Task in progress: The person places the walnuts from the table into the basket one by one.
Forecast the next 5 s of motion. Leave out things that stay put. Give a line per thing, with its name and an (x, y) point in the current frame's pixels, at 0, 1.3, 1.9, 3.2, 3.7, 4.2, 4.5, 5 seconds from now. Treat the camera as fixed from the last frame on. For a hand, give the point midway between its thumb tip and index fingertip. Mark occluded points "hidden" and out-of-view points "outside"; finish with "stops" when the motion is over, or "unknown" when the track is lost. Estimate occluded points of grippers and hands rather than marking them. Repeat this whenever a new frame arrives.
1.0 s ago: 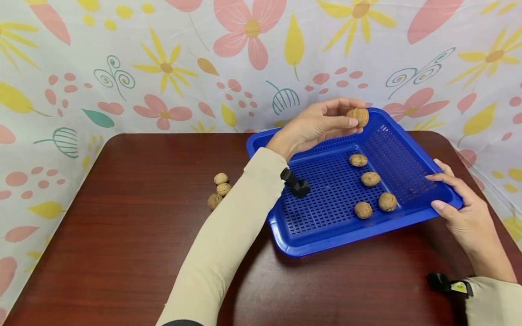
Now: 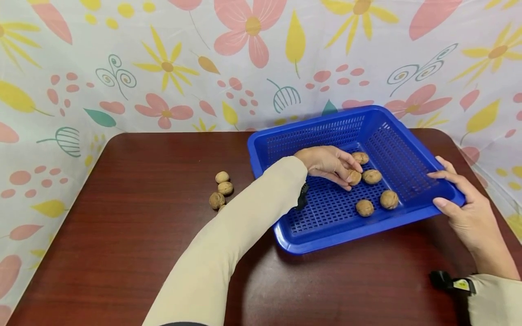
left hand: (366, 177) (363, 179) (354, 143) (225, 212) (220, 206) (226, 199) (228, 200) (225, 194)

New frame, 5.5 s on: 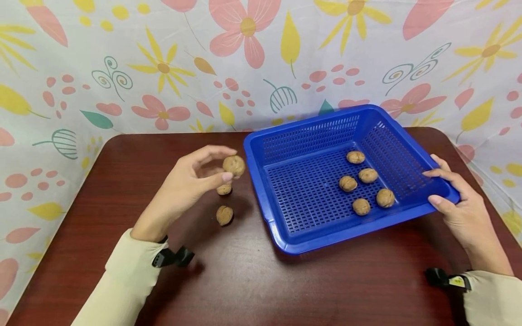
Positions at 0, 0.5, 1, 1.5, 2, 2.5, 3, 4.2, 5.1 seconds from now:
dark brown walnut: (234, 167) (324, 122) (350, 127) (349, 150) (341, 160) (339, 161) (339, 161) (340, 170) (340, 170)
left hand: (243, 164) (333, 118) (362, 124) (360, 150) (351, 161) (348, 163) (347, 161) (259, 157) (224, 197)

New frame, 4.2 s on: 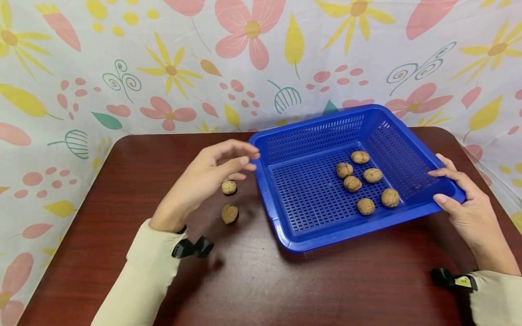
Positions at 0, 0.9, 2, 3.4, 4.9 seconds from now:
large brown walnut: (229, 214) (229, 214) (231, 215) (353, 146) (343, 212)
left hand: (263, 157) (229, 196) (243, 216) (361, 144) (357, 208)

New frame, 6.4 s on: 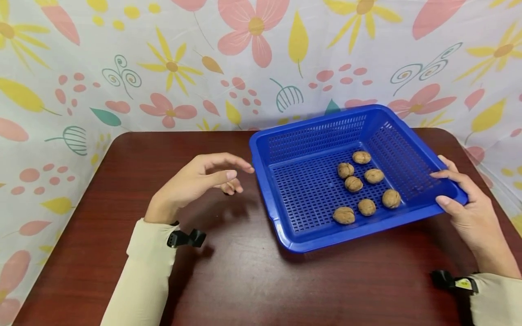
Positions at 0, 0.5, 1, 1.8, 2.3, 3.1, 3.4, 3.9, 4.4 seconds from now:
light tan walnut: (229, 186) (229, 186) (229, 186) (229, 189) (229, 189) (230, 158) (258, 128) (324, 99) (354, 146)
left hand: (253, 172) (234, 177) (236, 180) (239, 189) (239, 189) (240, 158) (268, 126) (333, 97) (365, 144)

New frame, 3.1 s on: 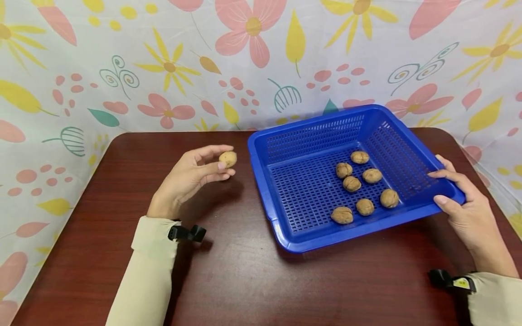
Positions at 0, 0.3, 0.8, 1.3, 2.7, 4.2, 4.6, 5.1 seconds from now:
light tan walnut: (228, 158) (256, 129) (322, 99) (352, 146) (328, 191) stops
left hand: (238, 158) (266, 126) (330, 97) (362, 144) (343, 186) (223, 177) (223, 174) (230, 172)

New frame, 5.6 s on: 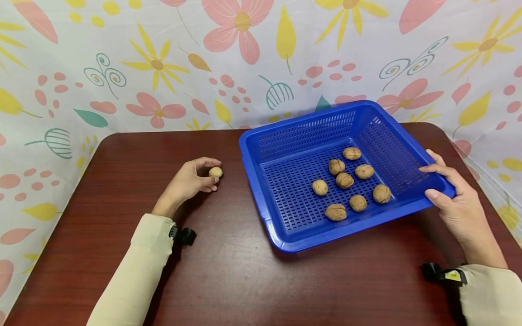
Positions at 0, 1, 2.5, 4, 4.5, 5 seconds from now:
small pale walnut: (215, 172) (209, 157) (328, 138) (314, 166) stops
left hand: (227, 172) (221, 156) (340, 138) (327, 165) (329, 159) (327, 141)

